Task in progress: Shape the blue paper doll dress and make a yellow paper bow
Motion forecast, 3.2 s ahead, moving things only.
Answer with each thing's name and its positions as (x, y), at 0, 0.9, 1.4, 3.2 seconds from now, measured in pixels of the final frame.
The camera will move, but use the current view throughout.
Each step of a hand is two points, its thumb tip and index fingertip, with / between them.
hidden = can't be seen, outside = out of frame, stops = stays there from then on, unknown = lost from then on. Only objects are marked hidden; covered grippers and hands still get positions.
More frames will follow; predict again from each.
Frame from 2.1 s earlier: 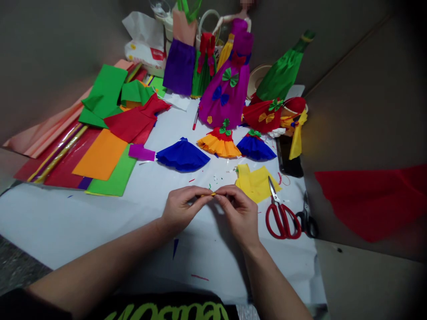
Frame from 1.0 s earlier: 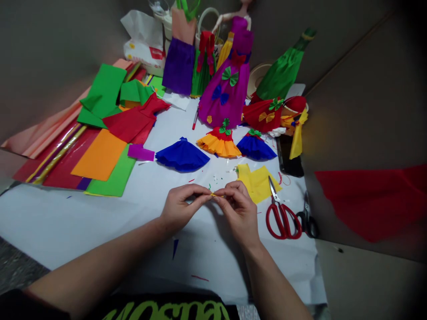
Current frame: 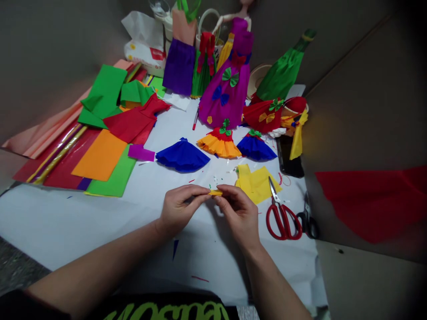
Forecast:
yellow paper dress with blue trim: (298, 134) (298, 134) (298, 134) (323, 124)
right hand: (217, 197)/(217, 189) (220, 195)/(218, 195) (220, 196)/(220, 195) (293, 144)/(300, 130)

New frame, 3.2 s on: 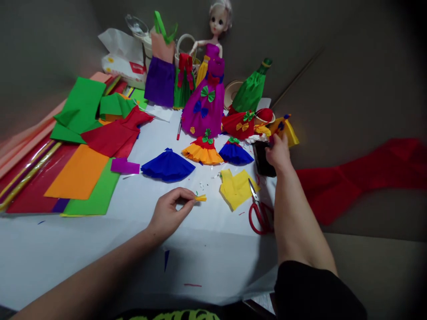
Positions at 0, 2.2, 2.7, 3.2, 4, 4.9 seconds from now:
yellow paper dress with blue trim: (286, 132) (290, 124) stops
right hand: (266, 148)/(270, 136) (253, 157)/(259, 170) (260, 154)/(260, 173) (258, 151)/(261, 169) (194, 197)/(198, 190) (191, 200)/(193, 196)

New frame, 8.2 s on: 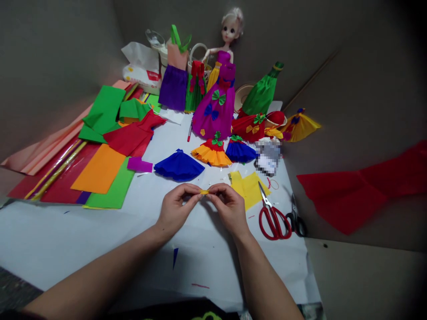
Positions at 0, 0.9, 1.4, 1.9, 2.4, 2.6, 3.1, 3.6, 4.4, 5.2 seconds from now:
left hand: (201, 195)/(199, 195) (201, 195)/(198, 194) (199, 194)/(198, 192) (197, 193)/(204, 195) (197, 192)/(201, 192) (195, 191)/(200, 192) (195, 191)/(198, 193) (200, 196)/(202, 186) (199, 195)/(201, 196) (199, 195)/(201, 196)
right hand: (209, 194)/(210, 195) (208, 194)/(211, 194) (209, 194)/(209, 195) (209, 194)/(209, 195) (212, 192)/(210, 194) (211, 193)/(209, 195) (212, 193)/(208, 195) (211, 193)/(209, 197) (204, 197)/(202, 194) (205, 196)/(205, 198)

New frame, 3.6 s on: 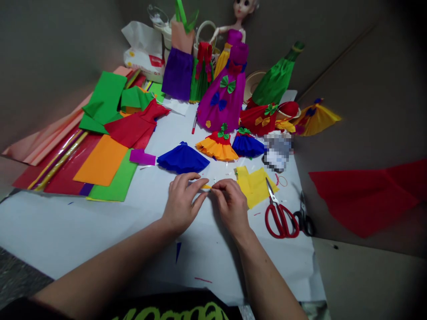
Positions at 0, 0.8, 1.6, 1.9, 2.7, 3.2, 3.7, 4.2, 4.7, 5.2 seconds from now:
left hand: (205, 191)/(206, 181) (203, 191)/(205, 191) (204, 190)/(205, 191) stops
right hand: (216, 188)/(214, 192) (209, 192)/(206, 189) (210, 192)/(210, 193) (212, 190)/(209, 192) (210, 192)/(208, 193) (221, 189)/(217, 183) (211, 193)/(210, 188) (217, 189)/(216, 183) (249, 160)/(244, 159) (245, 154)/(240, 153)

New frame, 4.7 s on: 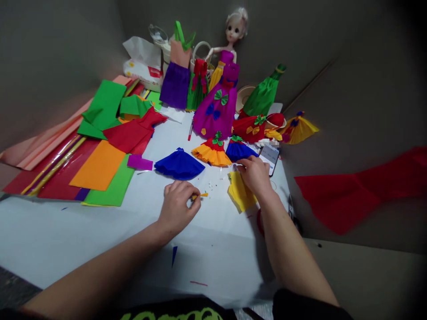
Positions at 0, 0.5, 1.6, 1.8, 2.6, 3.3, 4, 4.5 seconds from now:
small pleated yellow paper bow: (202, 196) (202, 195) (208, 203) (210, 204) (209, 202) (207, 195) (204, 188) (203, 186)
thin red thread: (267, 184) (267, 184) (267, 184) (267, 184) (268, 185) (241, 191) (196, 201) (195, 202)
left hand: (197, 196)/(199, 198) (197, 196)/(199, 197) (204, 201)/(208, 204) (205, 202)/(208, 205) (203, 201)/(207, 203) (202, 196)/(203, 197) (203, 192)/(202, 190) (203, 190)/(199, 190)
right hand: (242, 166)/(237, 164) (238, 160)/(233, 159) (213, 199)/(213, 202) (214, 201)/(213, 200) (275, 186)/(273, 190) (256, 176)/(254, 180) (206, 192)/(206, 196) (202, 195)/(203, 198)

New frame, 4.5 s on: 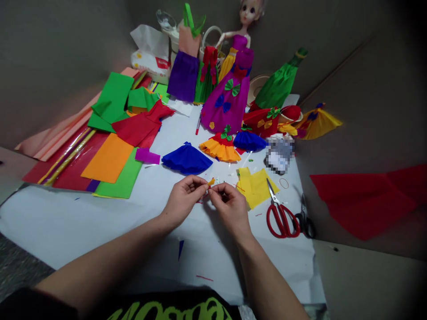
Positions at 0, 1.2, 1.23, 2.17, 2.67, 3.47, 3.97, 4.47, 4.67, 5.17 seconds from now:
thin red thread: (203, 197) (201, 199) (201, 199) (199, 201) (200, 198) (286, 187) stops
right hand: (210, 191)/(210, 194) (209, 192)/(210, 196) (209, 192)/(210, 196) (211, 192)/(210, 195) (213, 191)/(213, 194) (307, 187)/(304, 186) (210, 192)/(215, 179) (222, 188)/(219, 189) (222, 188)/(218, 190) (218, 191)/(215, 194)

